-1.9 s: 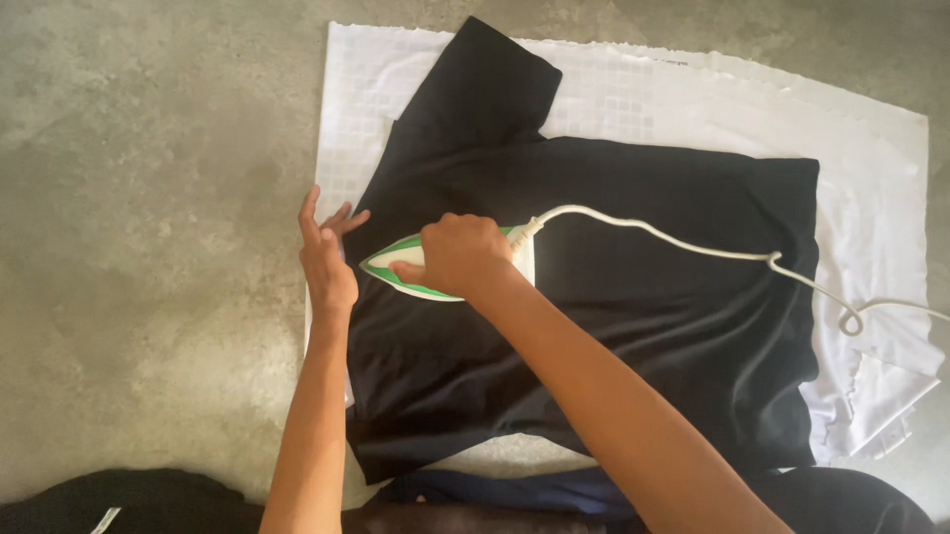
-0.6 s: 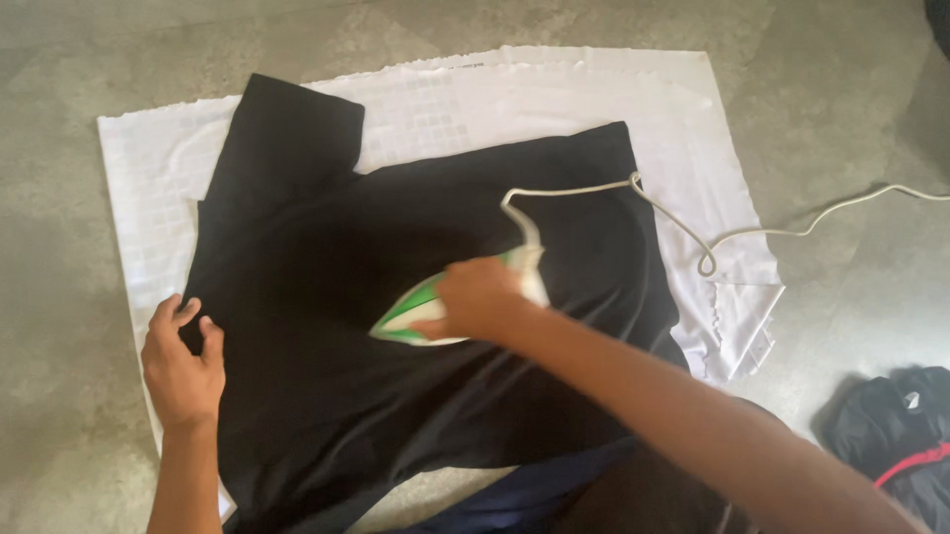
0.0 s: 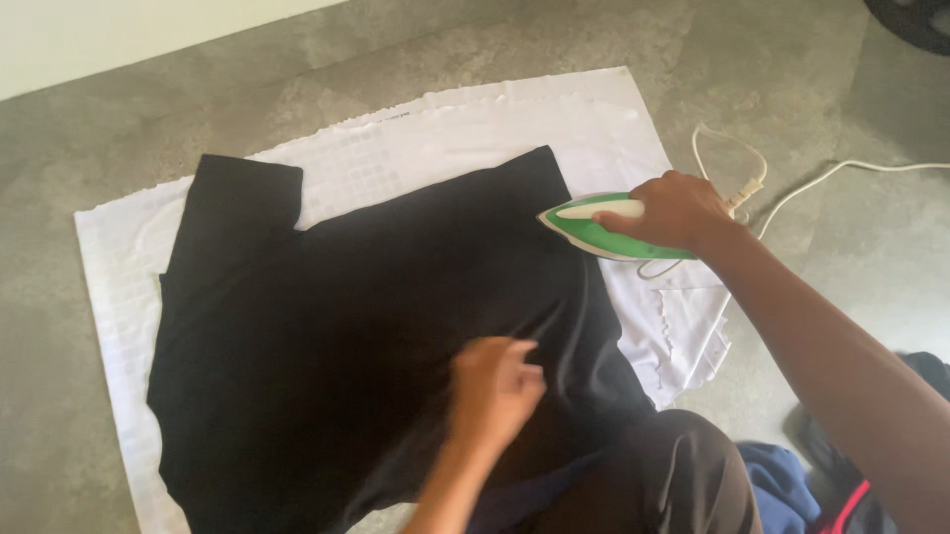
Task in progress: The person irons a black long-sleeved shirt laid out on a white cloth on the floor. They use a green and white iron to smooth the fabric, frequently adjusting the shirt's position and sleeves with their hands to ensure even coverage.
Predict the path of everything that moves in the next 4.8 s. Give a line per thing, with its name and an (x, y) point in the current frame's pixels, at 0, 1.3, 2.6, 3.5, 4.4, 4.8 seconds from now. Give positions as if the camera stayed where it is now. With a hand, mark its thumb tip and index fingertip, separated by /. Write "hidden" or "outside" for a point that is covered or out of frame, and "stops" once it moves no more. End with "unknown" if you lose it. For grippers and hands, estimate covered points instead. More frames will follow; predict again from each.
green and white iron: (623, 228) (399, 366) (559, 263) (460, 314) (250, 418) (404, 381)
left hand: (521, 370)/(519, 342) (222, 437)/(201, 401) (225, 439)/(204, 403) (230, 438)/(188, 408) (105, 495)/(89, 460) (197, 442)/(165, 421)
right hand: (596, 215)/(648, 232) (352, 382)/(411, 358) (524, 247)/(579, 247) (412, 307)/(474, 288) (177, 442)/(256, 401) (365, 416)/(419, 373)

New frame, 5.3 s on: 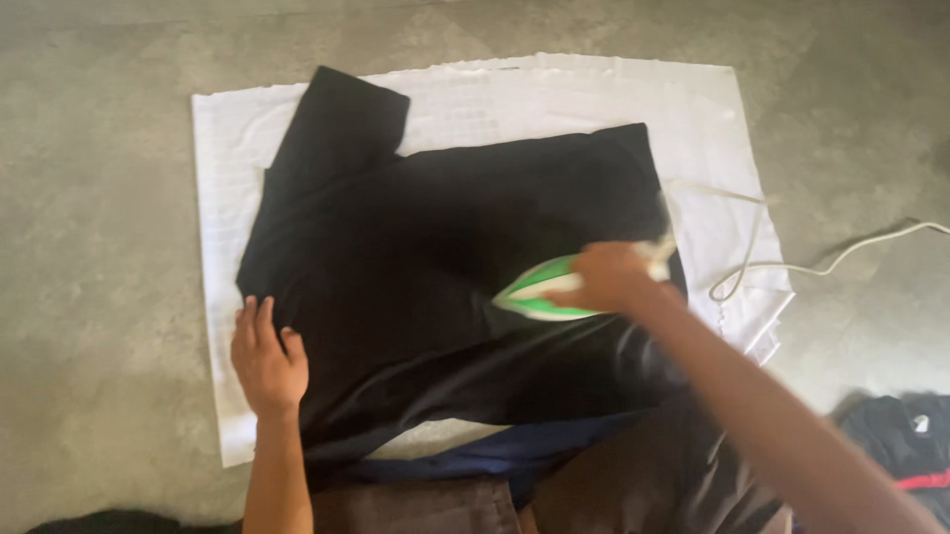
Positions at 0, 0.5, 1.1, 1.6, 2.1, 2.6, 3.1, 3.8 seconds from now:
green and white iron: (579, 286) (593, 290) (416, 322) (477, 311) (485, 281) (537, 246) (717, 259) (698, 228)
left hand: (285, 332)/(267, 301) (277, 334)/(262, 300) (254, 338)/(237, 308) (252, 334)/(236, 307) (273, 332)/(246, 305) (277, 325)/(253, 304) (257, 263)/(244, 264) (218, 199)/(204, 194)
right hand: (540, 303)/(585, 290) (565, 305)/(605, 292) (371, 348)/(423, 319) (438, 328)/(492, 308) (441, 296)/(496, 281) (498, 214)/(555, 240) (713, 215)/(720, 243) (726, 191)/(727, 263)

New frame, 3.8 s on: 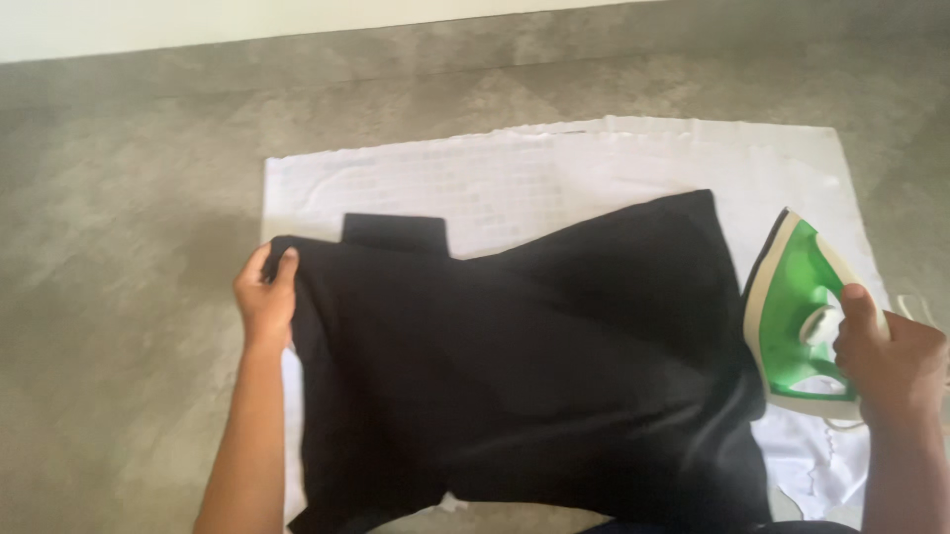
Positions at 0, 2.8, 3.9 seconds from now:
green and white iron: (809, 319) (844, 310) hidden
black shirt: (527, 371) (534, 316) (552, 302)
left hand: (292, 250)/(280, 243) (337, 217)/(323, 203) (428, 275)/(409, 251)
right hand: (849, 281)/(847, 365) (902, 304)/(892, 320) unknown

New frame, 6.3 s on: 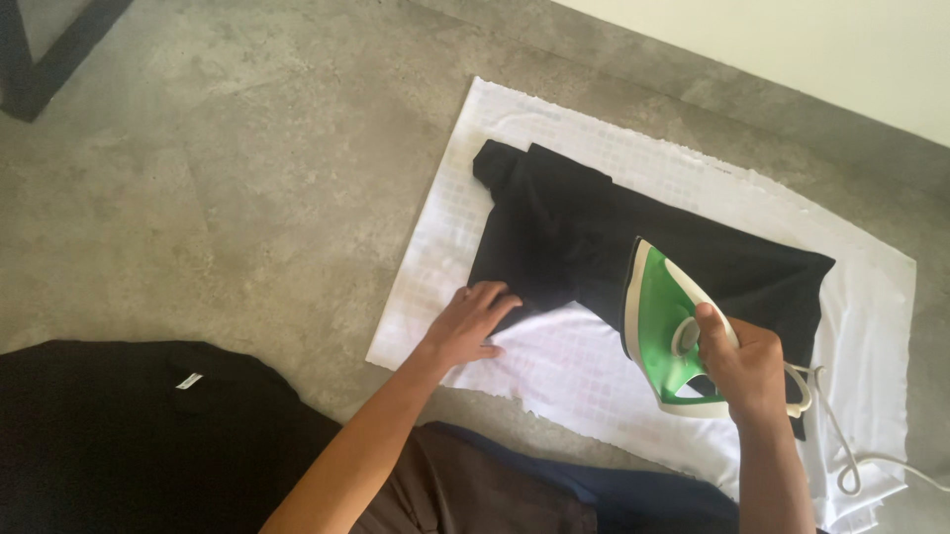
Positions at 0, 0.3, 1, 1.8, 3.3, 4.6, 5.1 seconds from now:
green and white iron: (678, 334) (668, 341) (621, 299) (603, 290) (516, 295) (495, 348) (536, 369)
left hand: (502, 353)/(515, 309) (509, 397)/(539, 366) (473, 327)/(474, 283) (468, 317)/(464, 297) (479, 342)/(453, 285) (468, 260)/(454, 272) (462, 296)/(466, 272)
right hand: (699, 304)/(729, 366) (692, 317)/(701, 372) (628, 270)/(635, 304) (601, 265)/(609, 282) (502, 262)/(527, 265) (459, 350)/(490, 338) (513, 338)/(541, 347)

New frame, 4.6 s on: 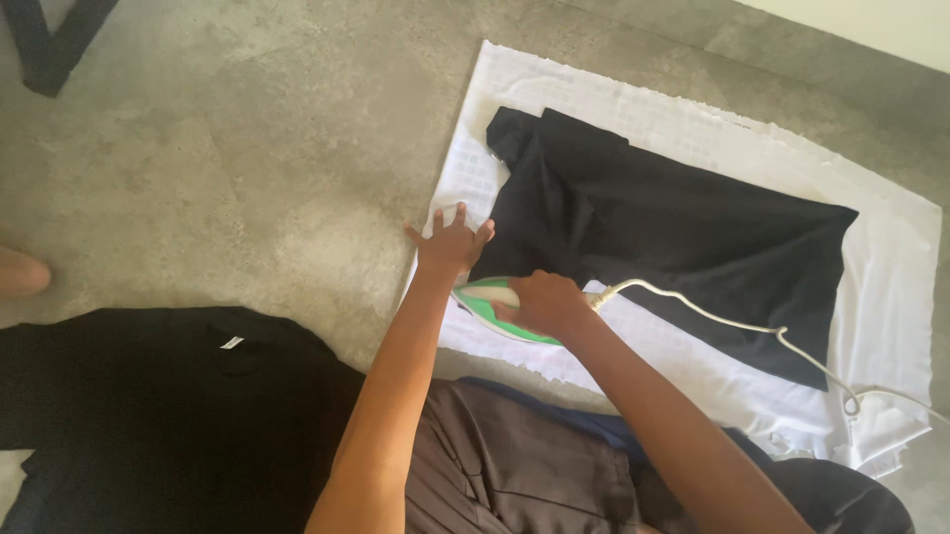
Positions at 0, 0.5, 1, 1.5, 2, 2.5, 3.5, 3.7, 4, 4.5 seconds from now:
green and white iron: (520, 309) (560, 329) (537, 265) (575, 322) (798, 352) (897, 346) (828, 339) (727, 319) (604, 291) (768, 346)
black shirt: (656, 230) (656, 230) (656, 230) (656, 230) (681, 248) (679, 255) (669, 248) stops
left hand: (490, 223)/(474, 238) (484, 261)/(486, 238) (460, 325)/(475, 307) (462, 317)/(475, 307) (437, 307)/(454, 313) (458, 366)/(451, 353) (615, 303)/(611, 276) (527, 321)/(486, 265) (550, 348)/(489, 278) (557, 352)/(483, 276)
right hand: (486, 311)/(513, 300) (537, 299)/(563, 308) (519, 233)/(548, 248) (559, 289)/(586, 301) (805, 321)/(807, 347) (929, 312)/(925, 364) (828, 332)/(835, 326) (705, 312)/(716, 300) (572, 280)/(593, 281) (740, 323)/(768, 344)

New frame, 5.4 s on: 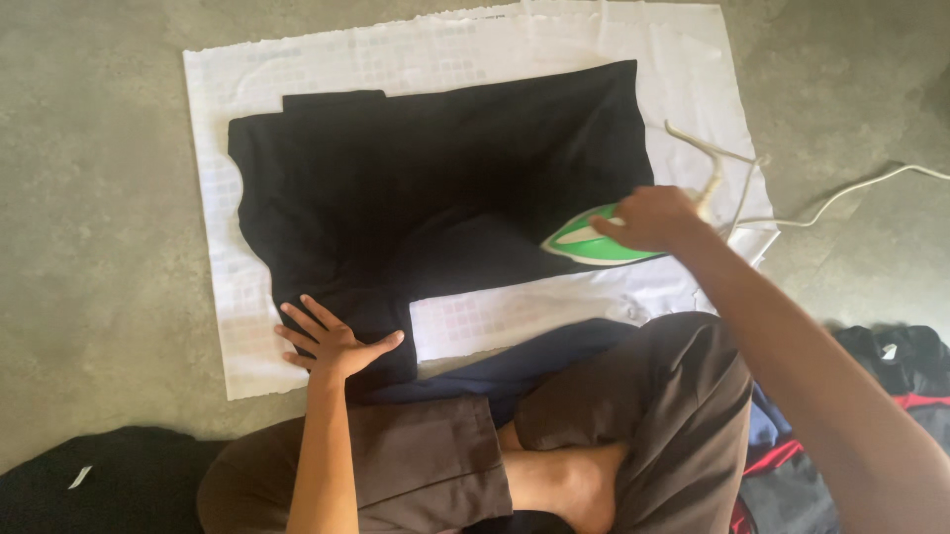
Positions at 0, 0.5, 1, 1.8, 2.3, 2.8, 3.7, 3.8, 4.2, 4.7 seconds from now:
green and white iron: (616, 234) (585, 236) (471, 244) (563, 181) (519, 219) (624, 221) (491, 236) (443, 247) (332, 244) (345, 243)
left hand: (410, 338)/(304, 301) (409, 337)/(304, 301) (413, 336)/(307, 300) (409, 341)/(306, 302) (412, 339)/(307, 303) (410, 341)/(307, 302) (407, 335)/(319, 308) (405, 334)/(321, 311) stops
right hand: (585, 228)/(625, 236) (556, 235)/(594, 237) (430, 260)/(473, 244) (525, 171)/(573, 171) (483, 231)/(524, 220) (596, 240)/(634, 225) (445, 239)/(498, 227) (394, 251)/(450, 235) (275, 257)/(335, 236) (291, 254)/(350, 232)

